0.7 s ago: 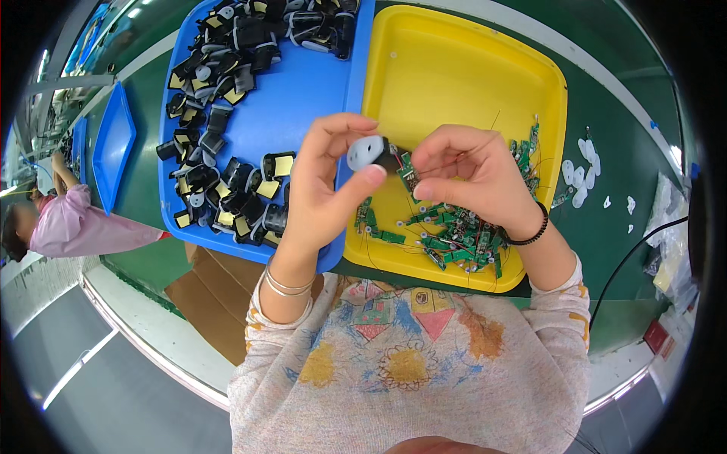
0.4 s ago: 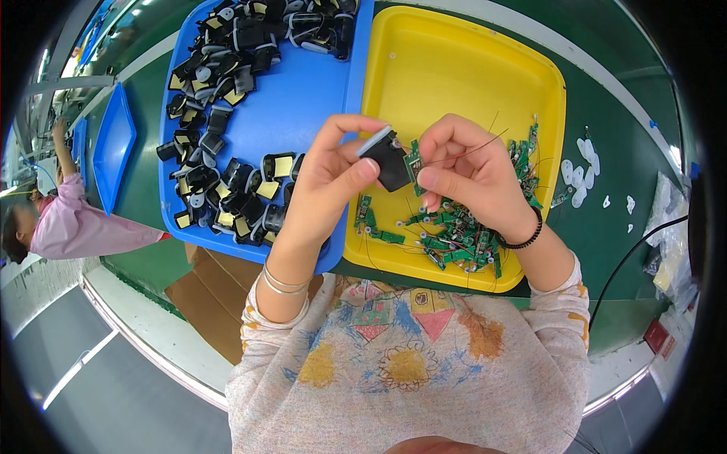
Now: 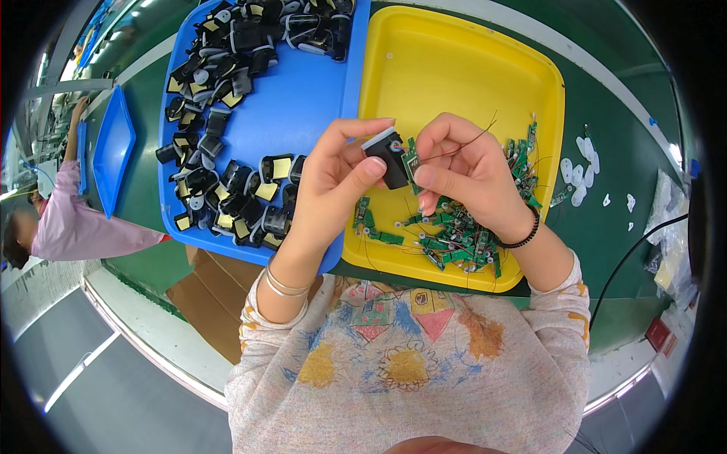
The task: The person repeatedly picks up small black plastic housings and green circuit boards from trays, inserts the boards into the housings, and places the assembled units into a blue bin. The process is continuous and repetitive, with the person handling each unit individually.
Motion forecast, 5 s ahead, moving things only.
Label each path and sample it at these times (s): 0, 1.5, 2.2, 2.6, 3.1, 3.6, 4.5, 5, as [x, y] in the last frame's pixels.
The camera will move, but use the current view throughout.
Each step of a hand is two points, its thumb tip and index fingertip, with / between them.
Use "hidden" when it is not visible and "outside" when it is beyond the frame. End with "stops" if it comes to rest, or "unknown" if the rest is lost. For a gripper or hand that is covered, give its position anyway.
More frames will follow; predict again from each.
black plastic housing with grey cap: [387, 158] [388, 153] [354, 171] [318, 187] outside outside stops
green circuit board with wires: [411, 166] [398, 174] [402, 179] hidden hidden hidden hidden hidden
black plastic housing with grey cap: hidden hidden hidden hidden hidden [306, 107] [431, 111] [409, 101]
green circuit board with wires: hidden hidden hidden hidden hidden hidden [463, 163] [457, 235]
left hand: [382, 162]/[385, 126] [387, 182]/[383, 132] [409, 197]/[395, 111] [404, 187]/[392, 125] [295, 42]/[276, 4] [306, 111]/[295, 94] [428, 108]/[420, 88] [422, 128]/[432, 138]
right hand: [420, 174]/[420, 159] [408, 185]/[421, 176] [410, 190]/[415, 178] [403, 183]/[400, 176] outside [451, 127]/[431, 92] [466, 107]/[444, 99] [463, 156]/[428, 139]

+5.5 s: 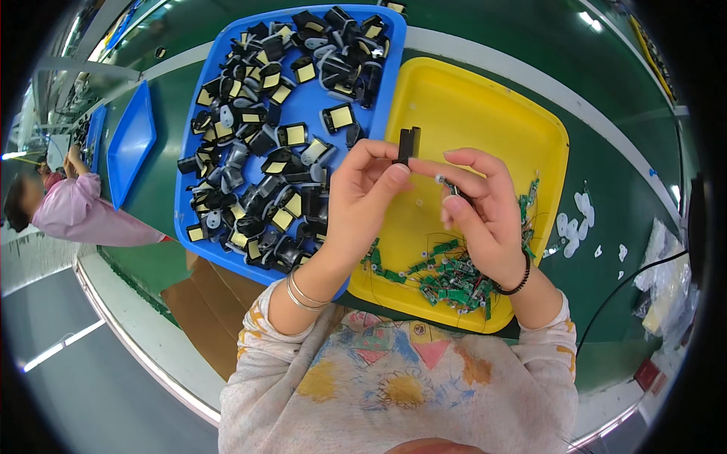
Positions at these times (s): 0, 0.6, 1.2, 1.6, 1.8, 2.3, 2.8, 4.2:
black plastic housing with grey cap: [407, 148] [429, 163] [425, 164] [424, 164] [424, 161] [426, 167] [431, 169] [398, 184]
green circuit board with wires: [453, 190] [452, 177] [442, 192] [458, 213] [463, 206] [463, 207] [456, 194] [438, 198]
left hand: [403, 166]/[403, 158] [420, 197]/[418, 169] [418, 197]/[417, 169] [420, 200]/[415, 168] [418, 197]/[414, 169] [417, 197]/[414, 175] [422, 203]/[417, 177] [411, 201]/[400, 160]
right hand: [451, 203]/[449, 159] [461, 192]/[456, 181] [453, 210]/[444, 197] [448, 211]/[443, 195] [446, 208]/[449, 189] [445, 206]/[448, 191] [438, 206]/[446, 180] [452, 213]/[433, 185]

